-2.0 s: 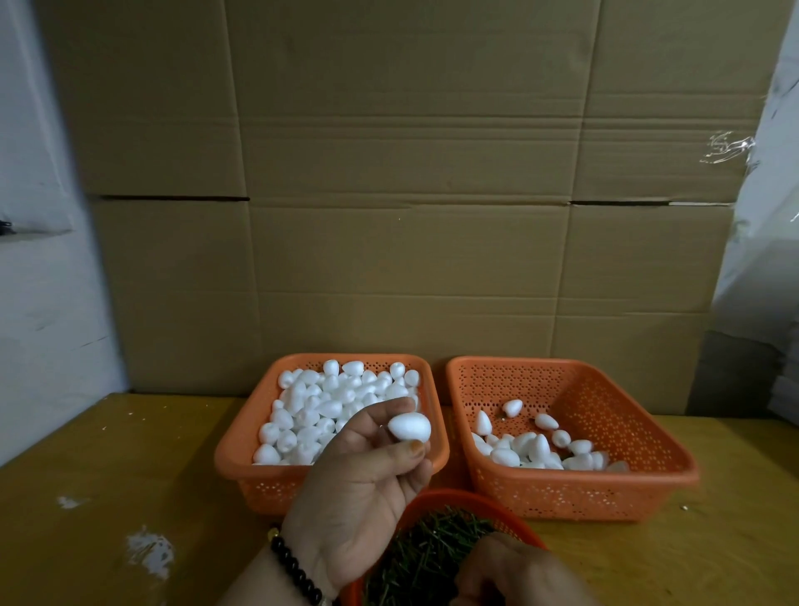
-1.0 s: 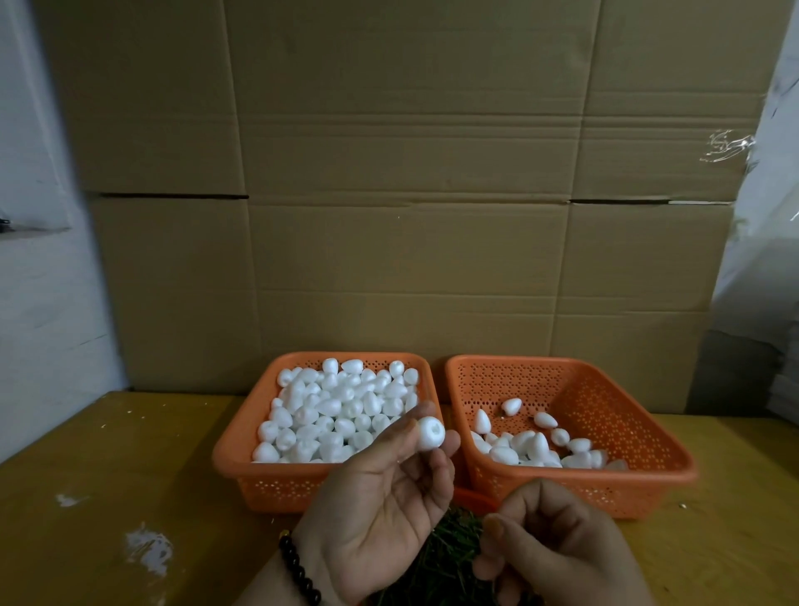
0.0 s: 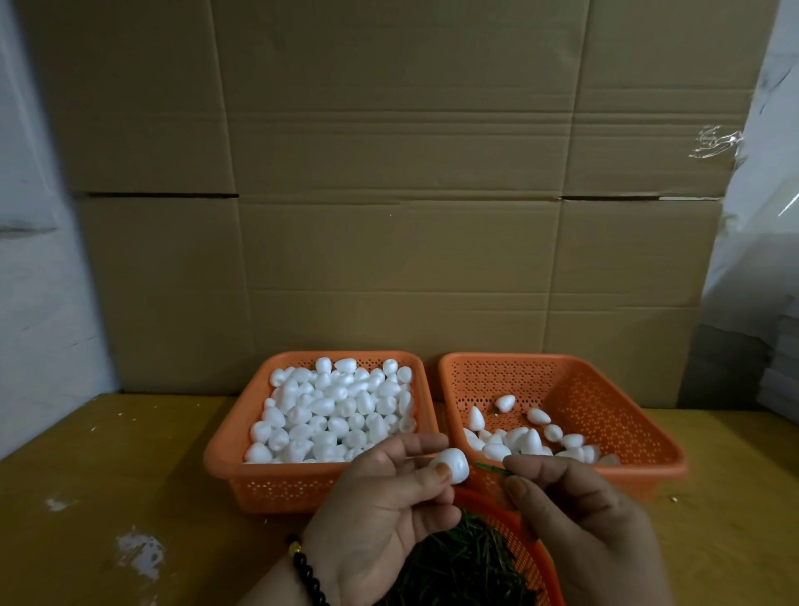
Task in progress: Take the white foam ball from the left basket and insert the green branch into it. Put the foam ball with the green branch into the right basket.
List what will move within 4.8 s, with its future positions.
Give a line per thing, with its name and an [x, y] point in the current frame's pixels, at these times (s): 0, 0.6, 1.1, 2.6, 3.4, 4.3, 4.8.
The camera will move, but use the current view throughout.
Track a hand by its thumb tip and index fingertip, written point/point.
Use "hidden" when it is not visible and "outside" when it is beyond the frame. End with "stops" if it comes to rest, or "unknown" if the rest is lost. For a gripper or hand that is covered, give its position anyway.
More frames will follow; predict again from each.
white foam ball: [451, 466] [455, 470] [460, 479] [448, 457] [587, 429] hidden hidden
short green stem: [492, 469] [489, 483] [488, 488] [464, 441] [588, 416] hidden hidden
left hand: [457, 488]/[458, 451] [464, 492]/[465, 459] [470, 501]/[473, 473] [442, 447]/[469, 457] [456, 469]/[455, 465] unknown
right hand: [500, 498]/[496, 473] [492, 496]/[494, 498] [494, 504]/[495, 501] [466, 540]/[484, 460] [574, 439]/[580, 402] unknown

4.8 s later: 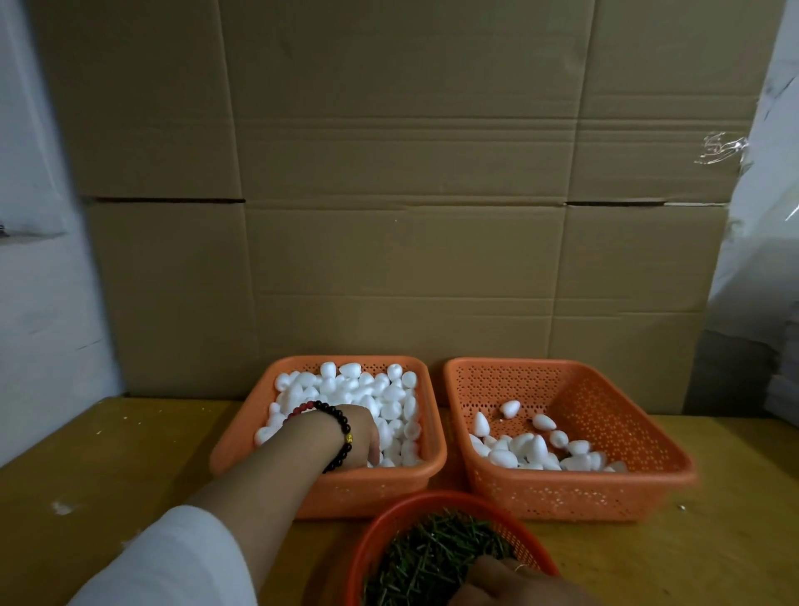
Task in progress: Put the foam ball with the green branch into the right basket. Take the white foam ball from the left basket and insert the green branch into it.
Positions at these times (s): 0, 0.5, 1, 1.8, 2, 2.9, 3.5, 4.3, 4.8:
white foam ball: hidden hidden hidden [426, 437] [437, 444] [444, 458] [448, 444] [444, 452] [443, 451]

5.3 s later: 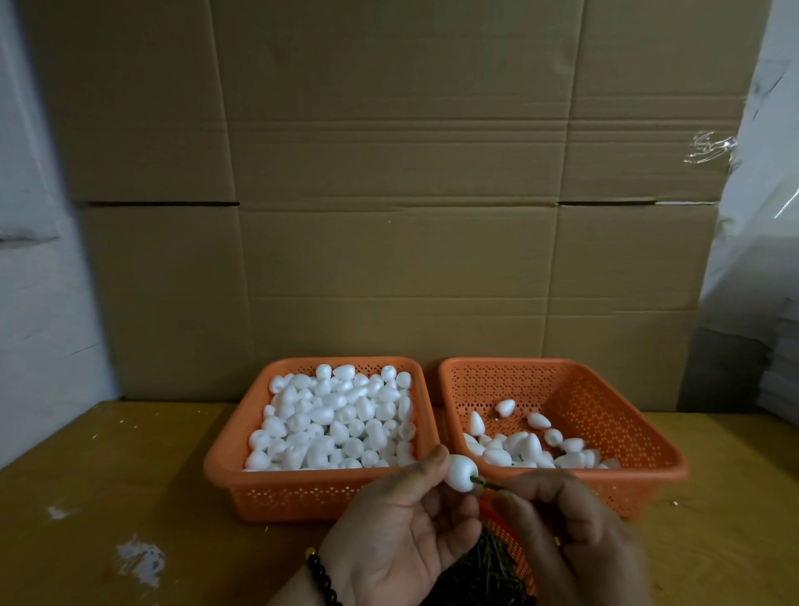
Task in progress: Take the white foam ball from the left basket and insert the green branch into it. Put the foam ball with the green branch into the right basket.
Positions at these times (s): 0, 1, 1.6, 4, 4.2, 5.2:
white foam ball: [459, 474] [471, 483] [480, 491] hidden hidden hidden
short green stem: [486, 484] [491, 492] [502, 500] hidden hidden hidden
left hand: [459, 459]/[481, 473] [471, 473]/[487, 494] [489, 484]/[489, 488] unknown
right hand: [502, 502]/[497, 494] [495, 514]/[499, 497] [467, 542]/[491, 483] unknown

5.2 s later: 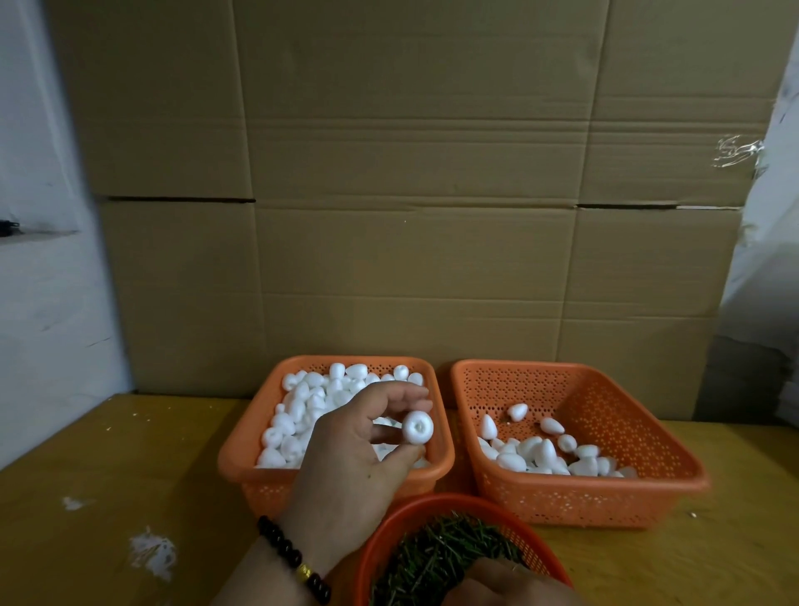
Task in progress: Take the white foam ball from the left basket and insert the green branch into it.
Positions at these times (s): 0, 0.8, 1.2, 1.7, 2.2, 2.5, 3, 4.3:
white foam ball: hidden hidden hidden hidden hidden hidden [440, 456] [445, 478]

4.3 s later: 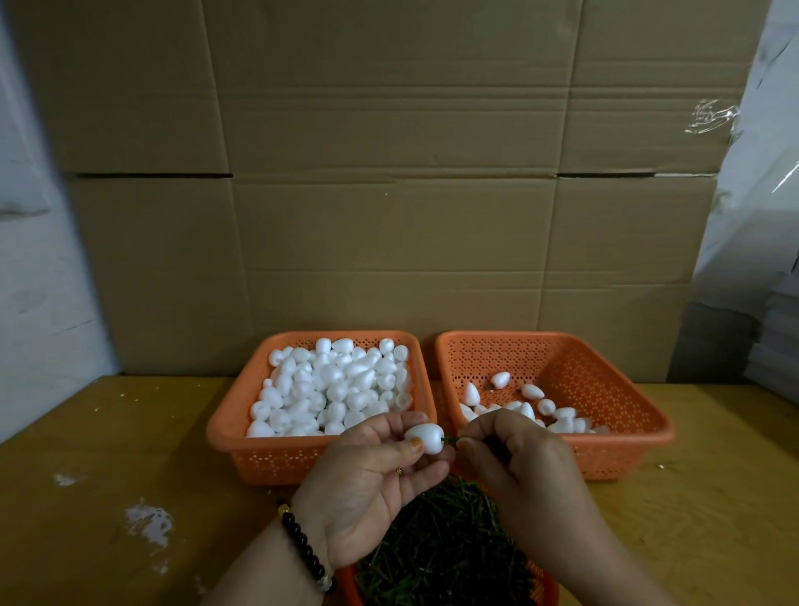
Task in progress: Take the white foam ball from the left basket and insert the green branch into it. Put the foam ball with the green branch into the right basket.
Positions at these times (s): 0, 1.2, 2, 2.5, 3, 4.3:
white foam ball: [426, 439] [428, 433] [409, 413] [425, 427] [444, 448] hidden
short green stem: [449, 441] [450, 433] [426, 404] [452, 426] hidden hidden
left hand: [429, 447]/[438, 424] [429, 441]/[441, 418] [401, 396]/[442, 412] [430, 441]/[431, 411] [457, 470]/[448, 423] [366, 391]/[373, 380]
right hand: [460, 446]/[457, 450] [451, 452]/[452, 430] [448, 459]/[452, 430] [450, 456]/[455, 423] [445, 471]/[442, 440] [411, 571]/[412, 488]

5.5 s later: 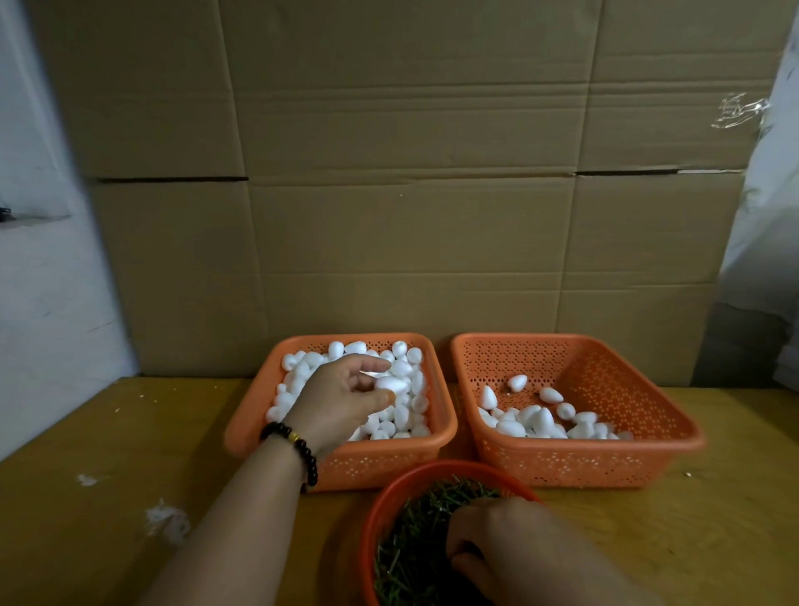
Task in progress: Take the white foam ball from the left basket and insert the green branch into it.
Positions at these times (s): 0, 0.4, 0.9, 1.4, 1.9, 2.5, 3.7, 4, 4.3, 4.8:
white foam ball: [391, 386] [398, 402] [414, 400] [423, 408] [428, 417] [438, 422] [432, 417] [440, 428] [444, 427] [447, 431]
short green stem: hidden hidden hidden hidden hidden [470, 453] [482, 431] [482, 426] [477, 428] [477, 433]
left hand: [391, 394]/[391, 367] [397, 412]/[407, 396] [417, 407]/[440, 389] [422, 407]/[444, 390] [423, 405]/[443, 395] [444, 440]/[449, 405] [437, 422]/[446, 401] [445, 433]/[455, 409] [450, 438]/[458, 408] [454, 442]/[463, 415]
right hand: [443, 547]/[436, 534] [440, 549]/[432, 533] [445, 542]/[462, 534] [450, 507]/[458, 496] [452, 505]/[468, 504] [479, 461]/[456, 449] [504, 429]/[489, 443] [503, 431]/[492, 432] [494, 435]/[491, 435] [491, 437]/[488, 438]

